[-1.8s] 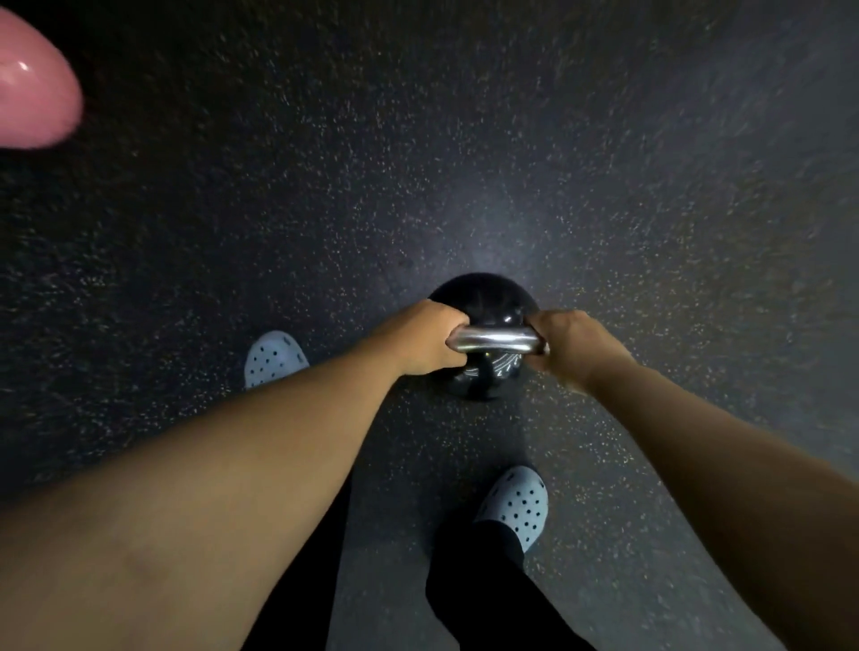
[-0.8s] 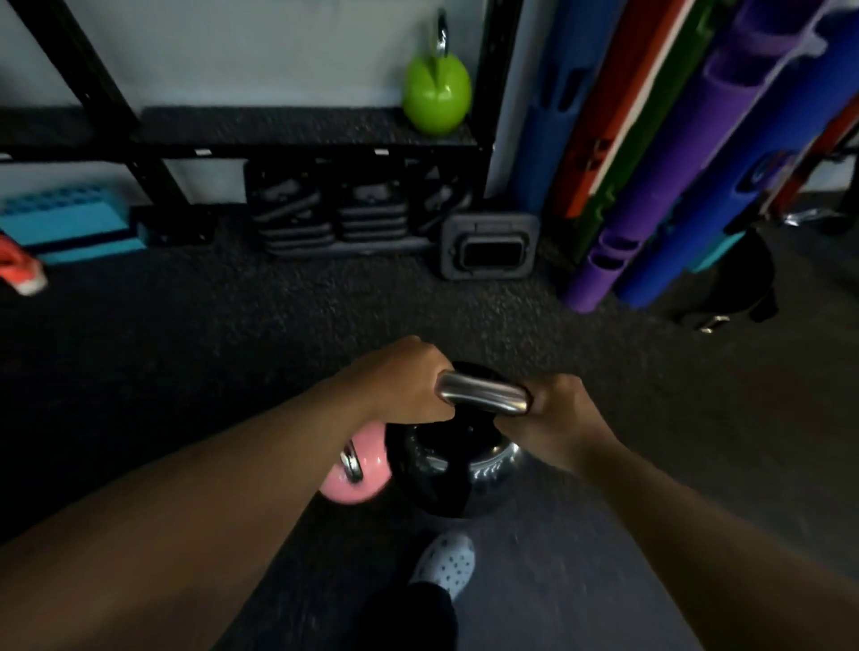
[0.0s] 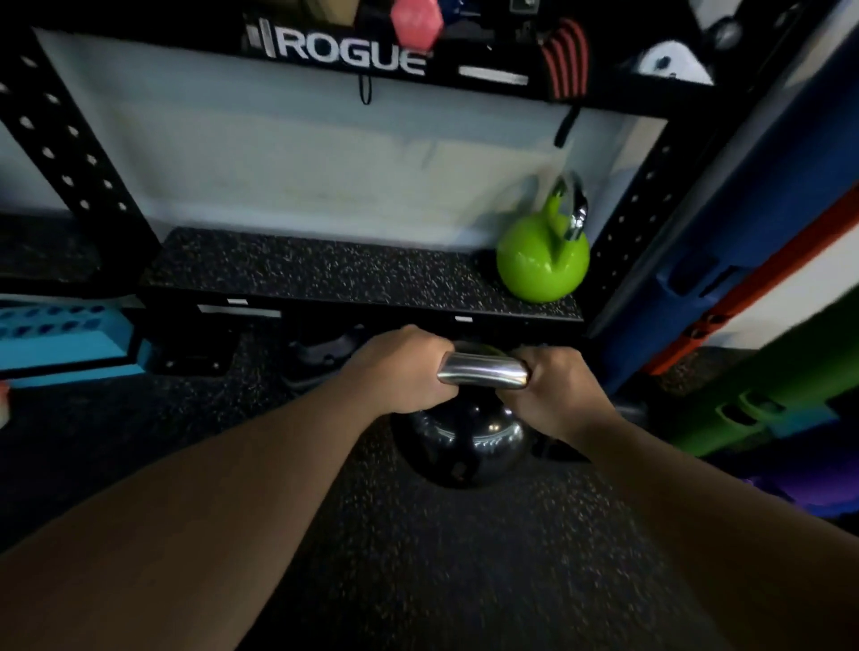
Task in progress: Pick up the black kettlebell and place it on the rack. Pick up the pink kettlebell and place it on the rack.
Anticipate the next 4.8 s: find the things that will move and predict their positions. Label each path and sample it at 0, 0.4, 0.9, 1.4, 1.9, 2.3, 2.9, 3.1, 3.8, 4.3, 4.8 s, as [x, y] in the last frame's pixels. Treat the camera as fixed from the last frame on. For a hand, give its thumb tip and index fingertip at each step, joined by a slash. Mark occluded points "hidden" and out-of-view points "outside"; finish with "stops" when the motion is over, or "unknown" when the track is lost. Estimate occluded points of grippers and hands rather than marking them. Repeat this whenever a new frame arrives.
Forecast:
black kettlebell: [462, 427] [443, 291] [455, 255] [456, 249] [447, 253] stops
pink kettlebell: outside outside outside outside outside outside outside outside outside [335, 460] [280, 281]
left hand: [451, 385]/[434, 386] [428, 256]/[421, 241] [445, 210]/[444, 200] [443, 198]/[447, 170] [390, 246]/[400, 226] [359, 502]/[364, 470] outside outside outside [305, 442]/[288, 441] [264, 254]/[254, 254]
right hand: [505, 382]/[507, 384] [469, 248]/[473, 247] [481, 213]/[484, 209] [475, 197]/[479, 180] [440, 231]/[440, 218] [416, 481]/[407, 468] outside outside outside [353, 432]/[357, 430] [304, 256]/[300, 258]

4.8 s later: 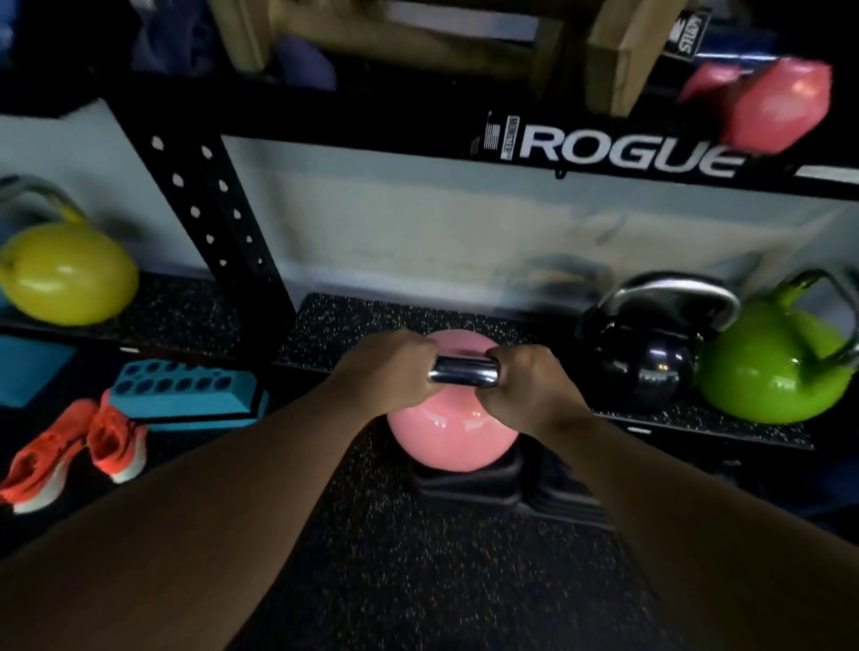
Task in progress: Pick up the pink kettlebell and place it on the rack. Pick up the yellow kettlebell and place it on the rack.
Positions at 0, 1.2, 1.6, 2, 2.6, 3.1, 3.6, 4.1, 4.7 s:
pink kettlebell: [454, 407] [423, 318] [417, 314] stops
yellow kettlebell: outside outside outside outside outside outside outside [18, 565] [124, 341]
left hand: [441, 377]/[428, 375] [404, 274]/[392, 228] [198, 444]/[188, 410] outside outside outside outside outside [44, 297]/[50, 288]
right hand: [493, 386]/[487, 387] [427, 267]/[423, 223] [228, 396]/[210, 368] outside outside outside outside outside [80, 296]/[90, 294]

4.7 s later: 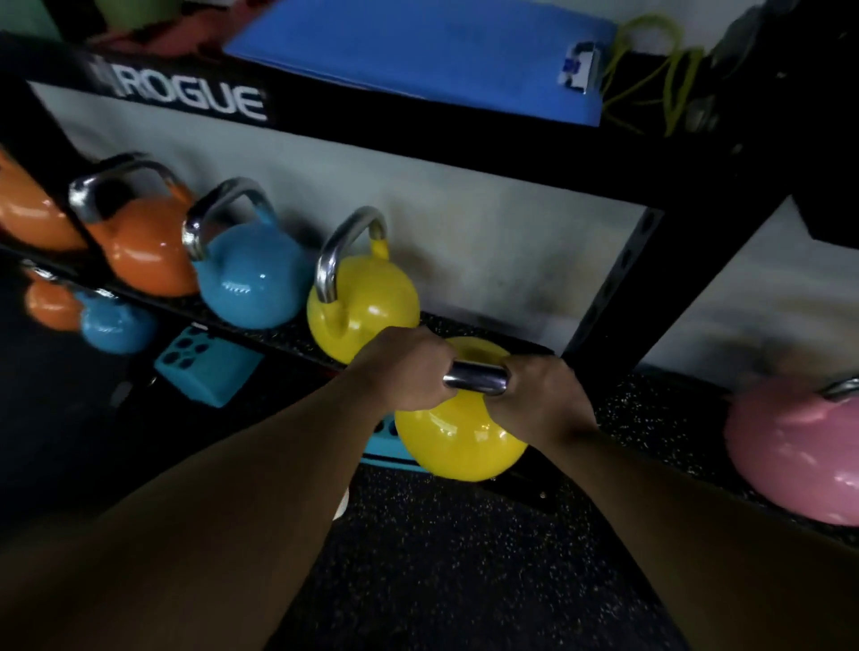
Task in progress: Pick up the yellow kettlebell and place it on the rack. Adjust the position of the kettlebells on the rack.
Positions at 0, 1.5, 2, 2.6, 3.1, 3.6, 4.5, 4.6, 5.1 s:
yellow kettlebell: [460, 416] [486, 353] stops
left hand: [452, 380]/[444, 365] [535, 348]/[559, 312] outside outside outside outside outside stops
right hand: [500, 389]/[506, 386] [590, 366]/[585, 326] outside outside outside outside outside outside outside

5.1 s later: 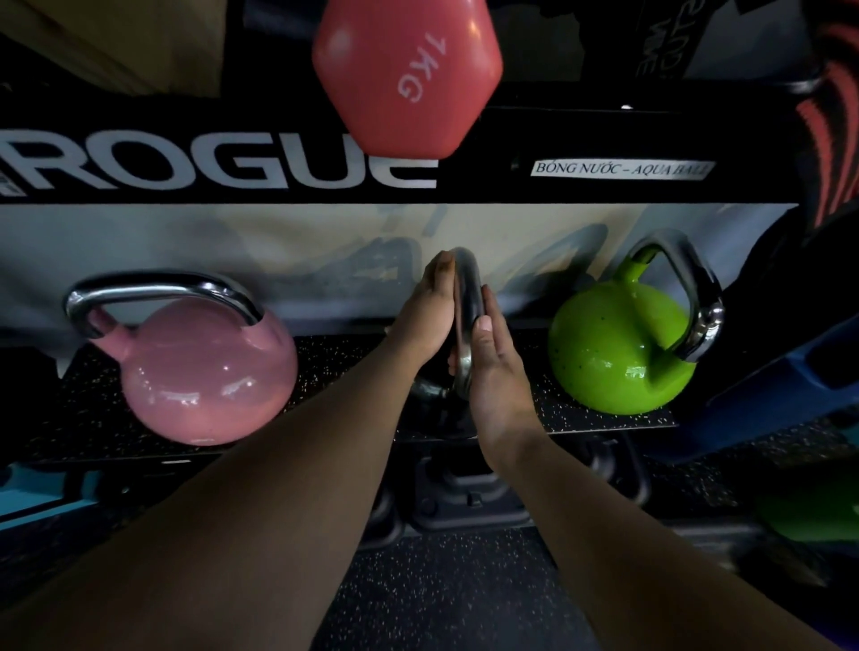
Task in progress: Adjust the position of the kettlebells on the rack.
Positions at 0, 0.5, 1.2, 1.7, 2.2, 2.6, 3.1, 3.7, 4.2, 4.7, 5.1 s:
black kettlebell: [447, 378] [437, 362] [437, 362] [437, 362] [437, 362] [437, 362] [437, 362] [437, 362] hidden hidden hidden
pink kettlebell: [207, 369] [207, 369] [218, 371] [181, 383] [163, 380] [163, 379] [166, 381] [162, 371] stops
left hand: [443, 254]/[447, 254] [408, 267]/[403, 254] [91, 282]/[105, 306] [86, 262]/[122, 273] [71, 249]/[121, 248] [59, 249]/[124, 247] [73, 252]/[131, 263] outside outside outside outside
right hand: [478, 319]/[478, 286] [459, 310]/[469, 264] [137, 286]/[192, 281] [93, 295]/[103, 278] [47, 302]/[83, 271] [53, 304]/[88, 274] [44, 305]/[82, 275] outside outside outside outside

